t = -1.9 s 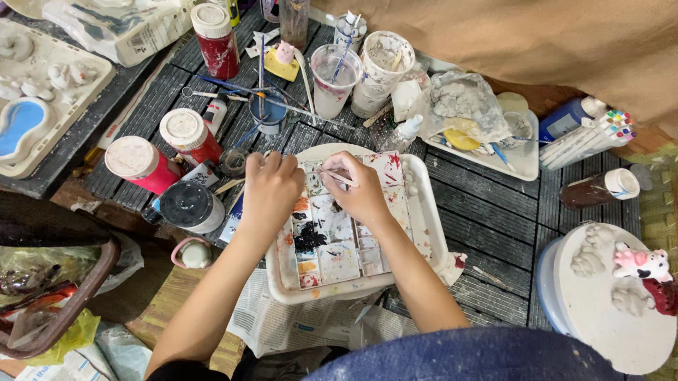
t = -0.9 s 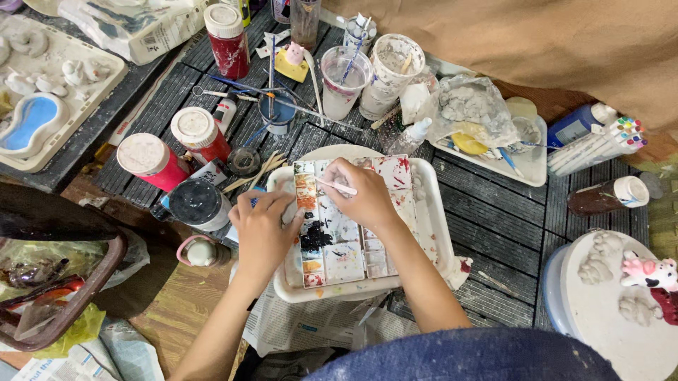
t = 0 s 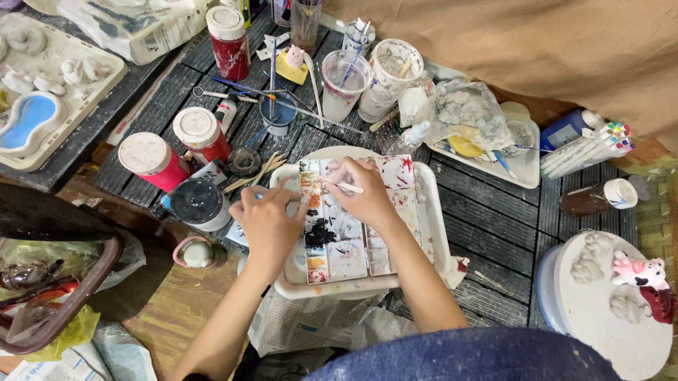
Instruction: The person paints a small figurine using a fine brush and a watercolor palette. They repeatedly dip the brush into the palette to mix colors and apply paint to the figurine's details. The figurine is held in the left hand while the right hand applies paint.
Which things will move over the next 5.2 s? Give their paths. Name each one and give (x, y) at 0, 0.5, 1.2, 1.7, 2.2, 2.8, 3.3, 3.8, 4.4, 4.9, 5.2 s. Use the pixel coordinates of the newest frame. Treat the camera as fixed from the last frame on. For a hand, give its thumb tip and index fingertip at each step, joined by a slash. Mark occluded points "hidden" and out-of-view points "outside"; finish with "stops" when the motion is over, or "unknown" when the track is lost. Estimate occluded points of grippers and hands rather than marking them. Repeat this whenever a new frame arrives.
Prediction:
thin pale pink paintbrush: (341, 185) (338, 183) (331, 186) (336, 186) (337, 179) (332, 188) (330, 187) (336, 182) (344, 190) (349, 196) (344, 201)
left hand: (304, 203)/(292, 200) (305, 203)/(294, 198) (305, 203)/(295, 201) (307, 205)/(297, 202) (305, 205)/(295, 203) (306, 205)/(297, 201) (305, 204)/(296, 200) (306, 207)/(296, 203) (307, 207)/(298, 197) (293, 251)/(293, 232) (294, 225)/(292, 214)
right hand: (325, 187)/(339, 182) (323, 182)/(336, 179) (318, 186)/(330, 182) (324, 183)/(336, 182) (321, 179)/(334, 173) (318, 189)/(327, 184) (315, 186)/(324, 184) (316, 186)/(326, 184) (324, 196)/(334, 194) (334, 199)/(344, 192) (329, 205)/(339, 196)

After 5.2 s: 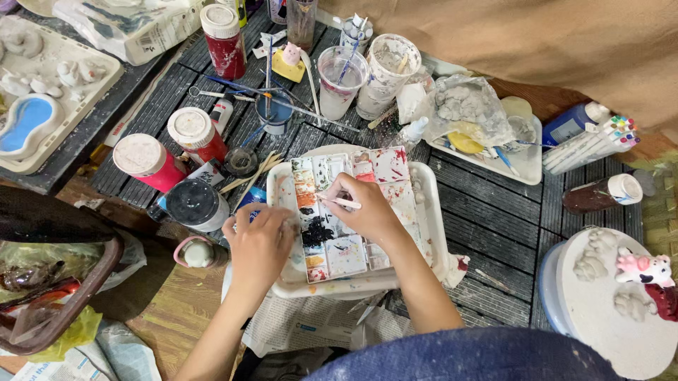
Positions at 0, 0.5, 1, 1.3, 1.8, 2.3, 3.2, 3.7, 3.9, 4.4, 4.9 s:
thin pale pink paintbrush: (340, 201) (339, 200) (333, 208) (336, 206) (327, 206) (343, 195) (330, 198) (329, 205) (330, 207) (340, 202) (326, 205)
left hand: (290, 227)/(288, 215) (302, 219)/(291, 217) (303, 219)/(289, 212) (303, 218)/(289, 194) (304, 221)/(292, 198) (306, 220)/(291, 200) stops
right hand: (324, 205)/(335, 196) (326, 204)/(335, 199) (318, 209)/(325, 199) (330, 209)/(331, 203) (313, 208)/(321, 204) (327, 200)/(331, 194) (316, 203)/(323, 195) (316, 200)/(329, 202) (317, 202)/(326, 201) (324, 200)/(336, 197) (311, 202)/(321, 200)

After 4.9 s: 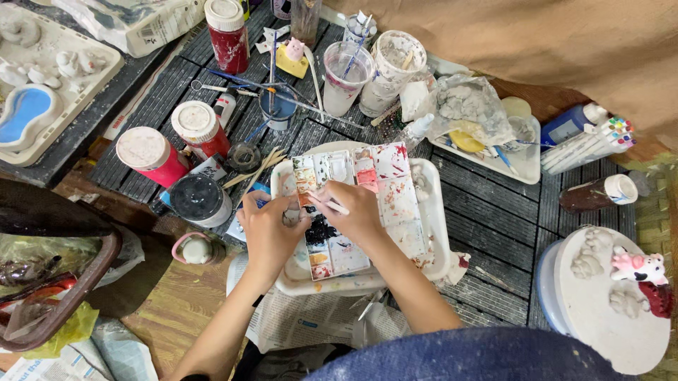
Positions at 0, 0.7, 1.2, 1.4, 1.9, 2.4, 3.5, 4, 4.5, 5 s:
thin pale pink paintbrush: (329, 203) (335, 200) (340, 194) (340, 192) (334, 199) (336, 194) (328, 199) (329, 199) (339, 193) (330, 197)

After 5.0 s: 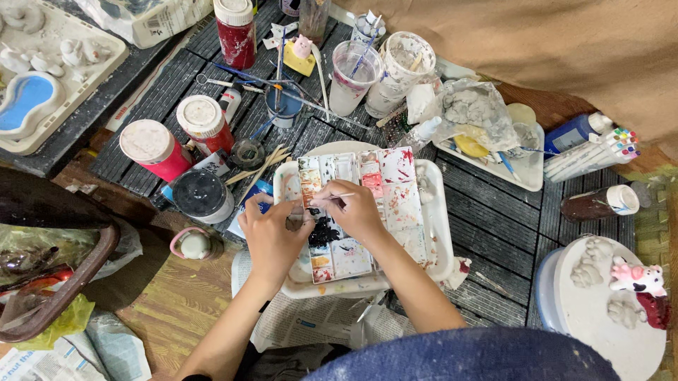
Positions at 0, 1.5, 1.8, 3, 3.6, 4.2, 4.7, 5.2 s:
thin pale pink paintbrush: (334, 197) (335, 194) (341, 189) (342, 195) (345, 196) (348, 202) (351, 197) (338, 209)
right hand: (315, 202)/(319, 199) (317, 200)/(320, 198) (320, 194)/(323, 193) (321, 195)/(325, 197) (324, 199)/(332, 198) (333, 205)/(340, 200) (341, 201)/(344, 198) (333, 208)/(339, 211)

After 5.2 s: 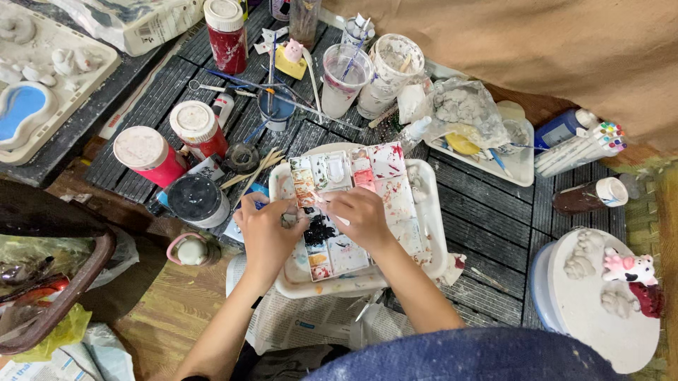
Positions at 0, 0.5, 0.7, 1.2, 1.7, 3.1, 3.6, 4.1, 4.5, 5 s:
thin pale pink paintbrush: (332, 210) (343, 196) (346, 202) (337, 210) (337, 204) (346, 197) (347, 194) (347, 194) (336, 209) (332, 209)
left hand: (304, 219)/(295, 208) (304, 220)/(294, 208) (305, 219)/(295, 207) (304, 220)/(295, 207) (303, 221)/(296, 207) (304, 217)/(293, 202) (310, 203)/(299, 205) (299, 213)/(291, 202) (297, 213)/(292, 201) (304, 213)/(289, 206)
right hand: (326, 208)/(332, 211) (328, 199)/(333, 196) (327, 203)/(338, 201) (326, 209)/(331, 207) (316, 202)/(330, 202) (324, 195)/(339, 194) (324, 192)/(338, 191) (324, 192)/(338, 191) (318, 201)/(330, 201) (314, 203)/(326, 200)

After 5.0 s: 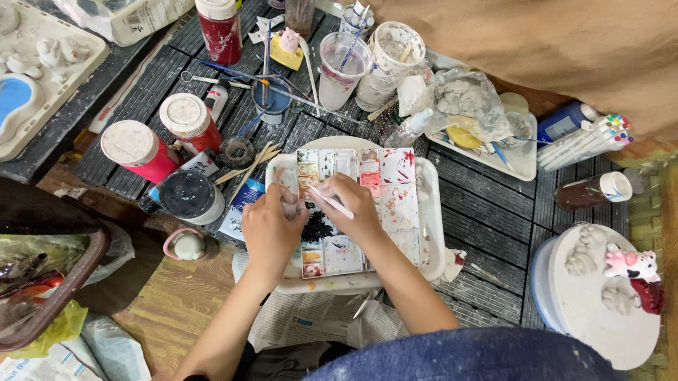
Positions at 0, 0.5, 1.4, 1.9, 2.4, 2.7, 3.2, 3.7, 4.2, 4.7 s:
thin pale pink paintbrush: (332, 202) (339, 212) (331, 218) (325, 212) (331, 209) (336, 212) (328, 206) (332, 203) (321, 207) (320, 194)
left hand: (303, 207)/(287, 200) (306, 210)/(295, 186) (305, 209)/(298, 192) (304, 210)/(300, 194) (305, 212)/(298, 197) (307, 212)/(298, 194) (304, 212)/(297, 195) stops
right hand: (313, 197)/(325, 194) (327, 210)/(331, 204) (323, 221)/(327, 215) (319, 215)/(327, 213) (321, 210)/(328, 209) (329, 215)/(337, 214) (330, 211)/(331, 209) (325, 205)/(330, 204) (325, 214)/(325, 212) (320, 207)/(314, 200)

